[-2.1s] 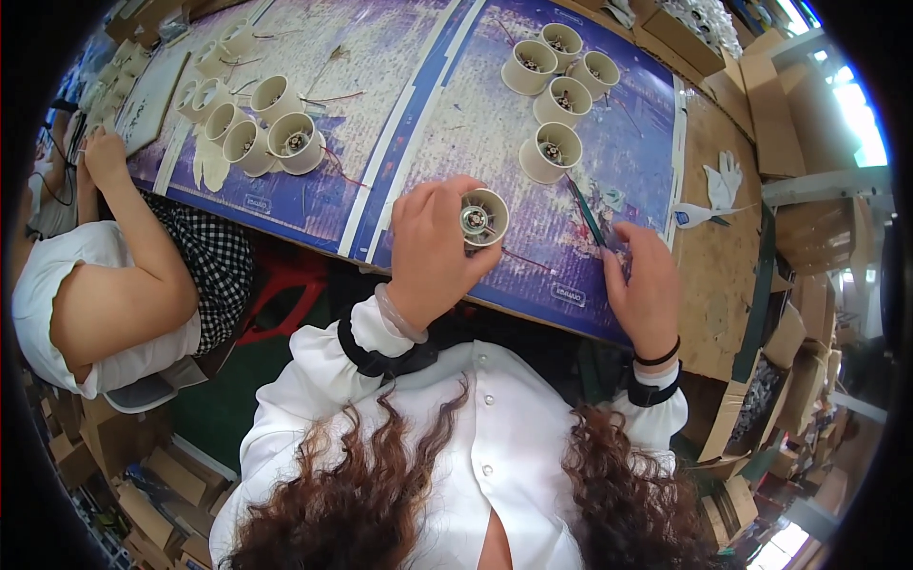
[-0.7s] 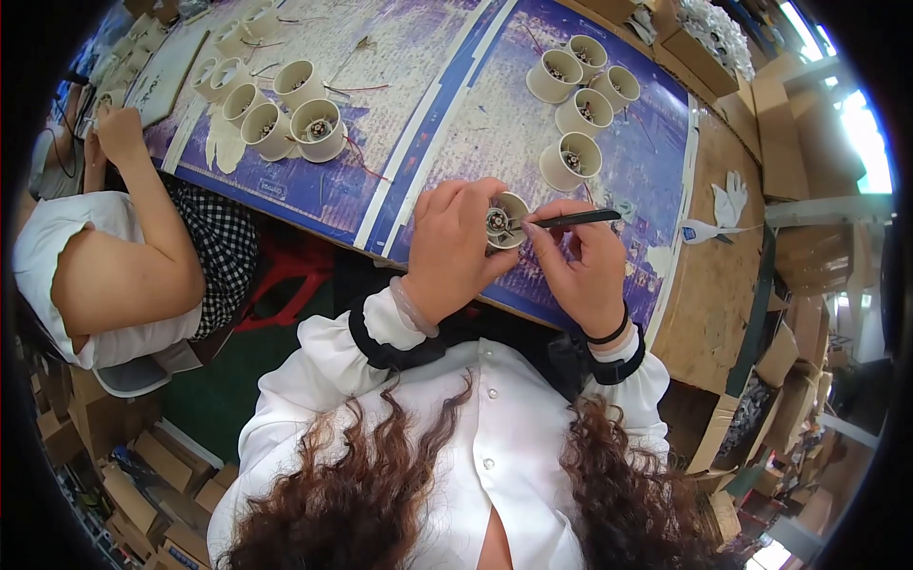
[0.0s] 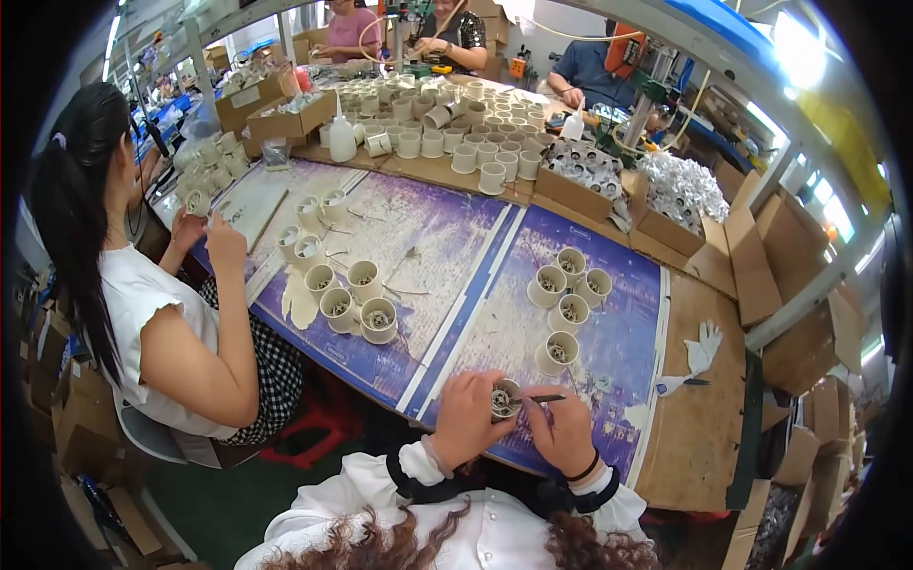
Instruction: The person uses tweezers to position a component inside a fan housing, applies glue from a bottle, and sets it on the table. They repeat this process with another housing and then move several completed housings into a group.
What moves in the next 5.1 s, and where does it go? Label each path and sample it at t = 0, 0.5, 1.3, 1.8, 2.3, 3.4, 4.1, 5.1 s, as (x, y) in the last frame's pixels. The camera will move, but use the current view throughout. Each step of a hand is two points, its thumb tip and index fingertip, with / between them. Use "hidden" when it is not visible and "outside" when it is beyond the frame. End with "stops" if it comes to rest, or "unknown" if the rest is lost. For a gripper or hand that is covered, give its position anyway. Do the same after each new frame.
right hand: (524, 404)/(528, 396) (538, 394)/(545, 391) (533, 394)/(540, 386) (530, 395)/(538, 387) (530, 396)/(538, 387) (529, 398)/(535, 390) stops

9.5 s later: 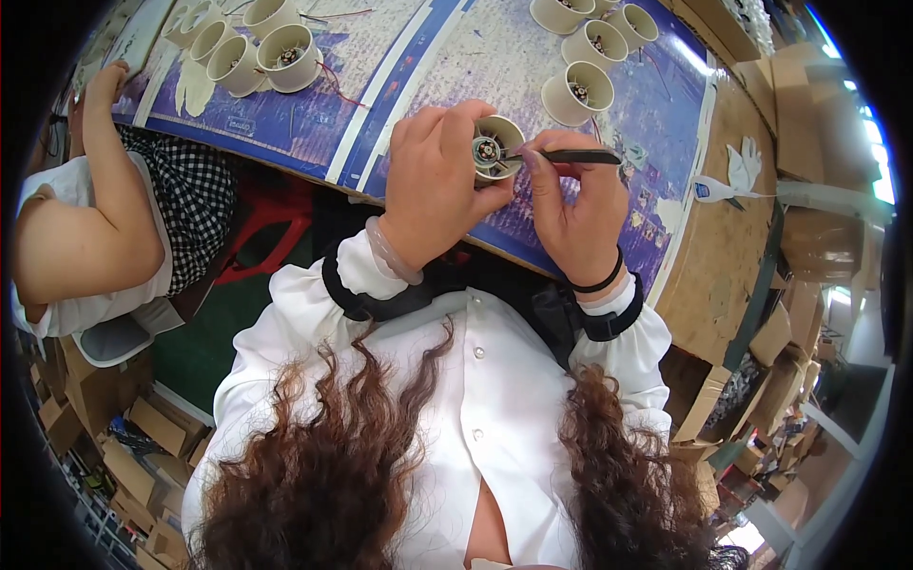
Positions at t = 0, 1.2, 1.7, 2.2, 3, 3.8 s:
cream cylindrical fan housing: (494, 148) (468, 142) (480, 137) (466, 136) (461, 133) (477, 138)
dark green tweezers: (566, 157) (638, 211) stops
white glue bottle with nozzle: (713, 190) (713, 190) (717, 215) (602, 241) (583, 250) (579, 245)
left hand: (500, 176)/(492, 114) (484, 162)/(473, 105) (493, 157)/(474, 101) (488, 160)/(463, 100) (484, 157)/(458, 98) (488, 159)/(470, 103)
right hand: (526, 161)/(543, 146) (693, 206)/(719, 206) (692, 208)/(697, 200) (589, 250)/(601, 229) (573, 261)/(585, 236) (574, 257)/(584, 234)

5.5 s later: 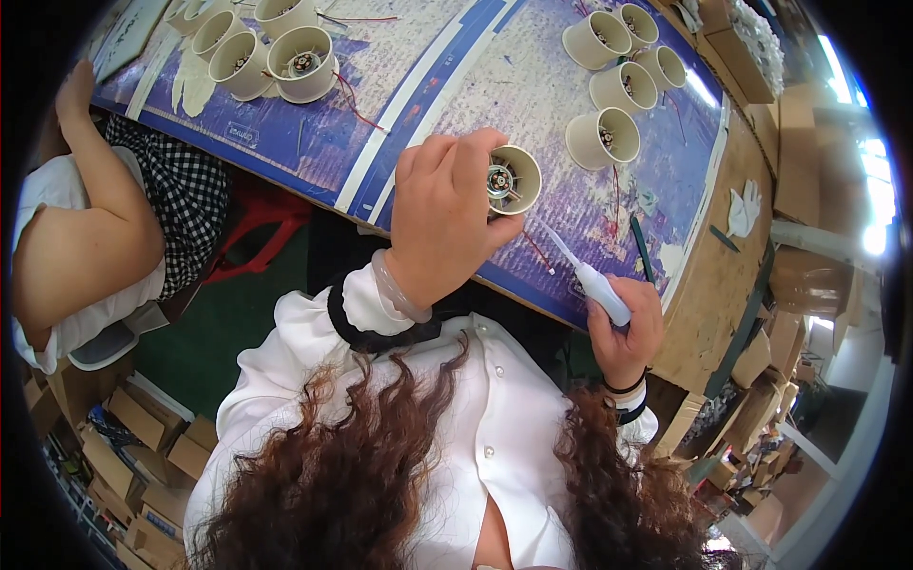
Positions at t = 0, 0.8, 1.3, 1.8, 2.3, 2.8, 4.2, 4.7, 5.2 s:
cream cylindrical fan housing: (509, 181) (511, 180) (512, 180) (510, 180) (511, 179) (510, 182) (369, 30) stops
cream cylindrical fan housing: (603, 138) (603, 138) (603, 138) (603, 138) (603, 138) (603, 138) (603, 138) (603, 138) (516, 174)
white glue bottle with nozzle: (602, 292) (609, 293) (613, 294) (613, 295) (612, 295) (611, 294) (713, 244) (726, 255) (726, 255)

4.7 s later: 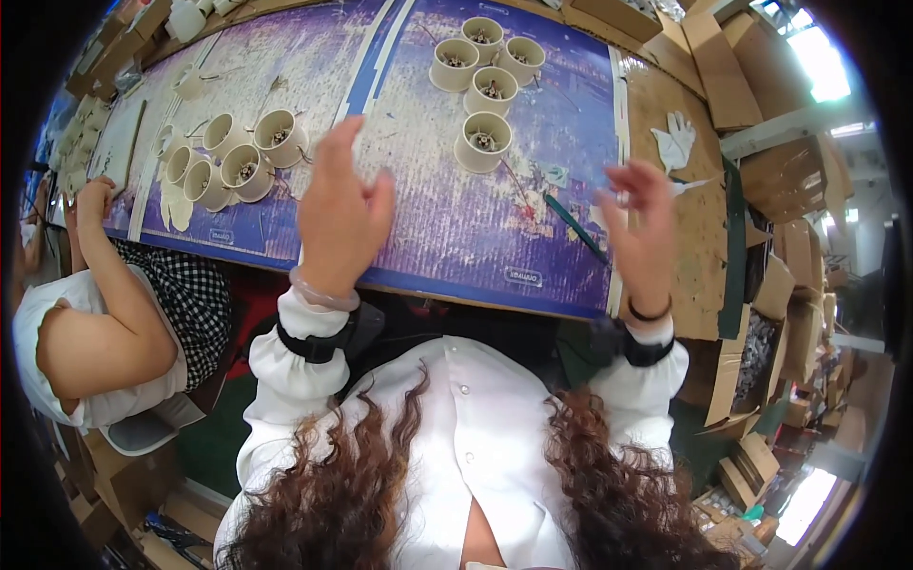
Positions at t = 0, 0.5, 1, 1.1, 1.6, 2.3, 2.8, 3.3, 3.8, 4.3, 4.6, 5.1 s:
cream cylindrical fan housing: (482, 142) (429, 202) (445, 212) (445, 213) (441, 215) (426, 218) (437, 217) (442, 218) (441, 218) (441, 217) stops
left hand: (373, 176)/(349, 124) (447, 222)/(419, 152) (455, 239)/(440, 174) (454, 240)/(439, 174) (443, 235)/(438, 174) (437, 231)/(431, 176) (444, 239)/(435, 176) (442, 240)/(436, 179) (444, 239)/(439, 180) (450, 225)/(438, 179) stops
right hand: (599, 196)/(631, 162) (472, 231)/(474, 171) (476, 236)/(468, 211) (478, 233)/(470, 214) (477, 239)/(477, 228) (473, 251)/(469, 234) (467, 243)/(462, 227) (470, 232)/(468, 225) (474, 238)/(472, 232) (478, 246)/(475, 240) (475, 253)/(472, 243) (587, 233)/(584, 206)

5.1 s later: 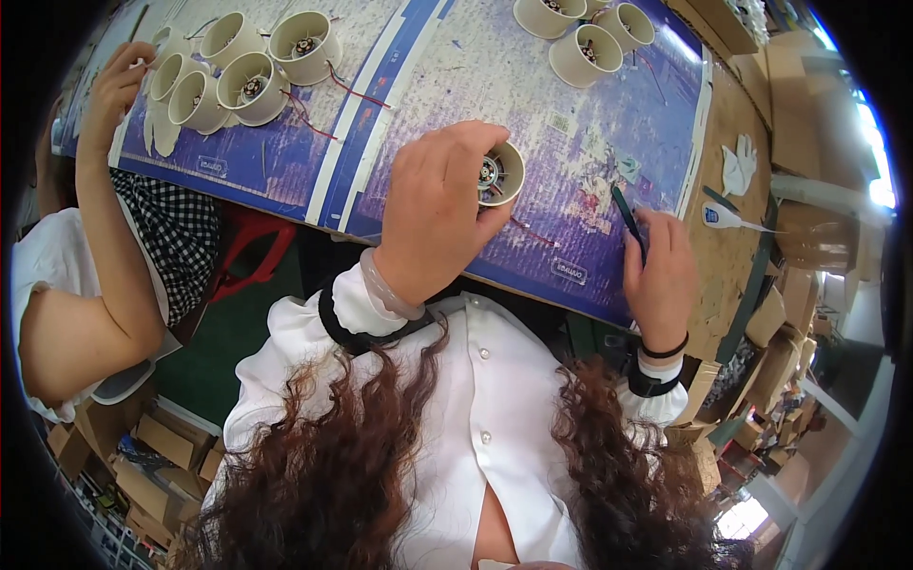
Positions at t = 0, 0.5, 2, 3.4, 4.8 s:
dark green tweezers: (629, 221) (631, 195) (590, 159) (542, 234) (592, 182)
right hand: (636, 234)/(643, 207) (611, 199)/(611, 183) (539, 167)/(544, 147) (545, 243)/(557, 233) (559, 183)/(561, 164)

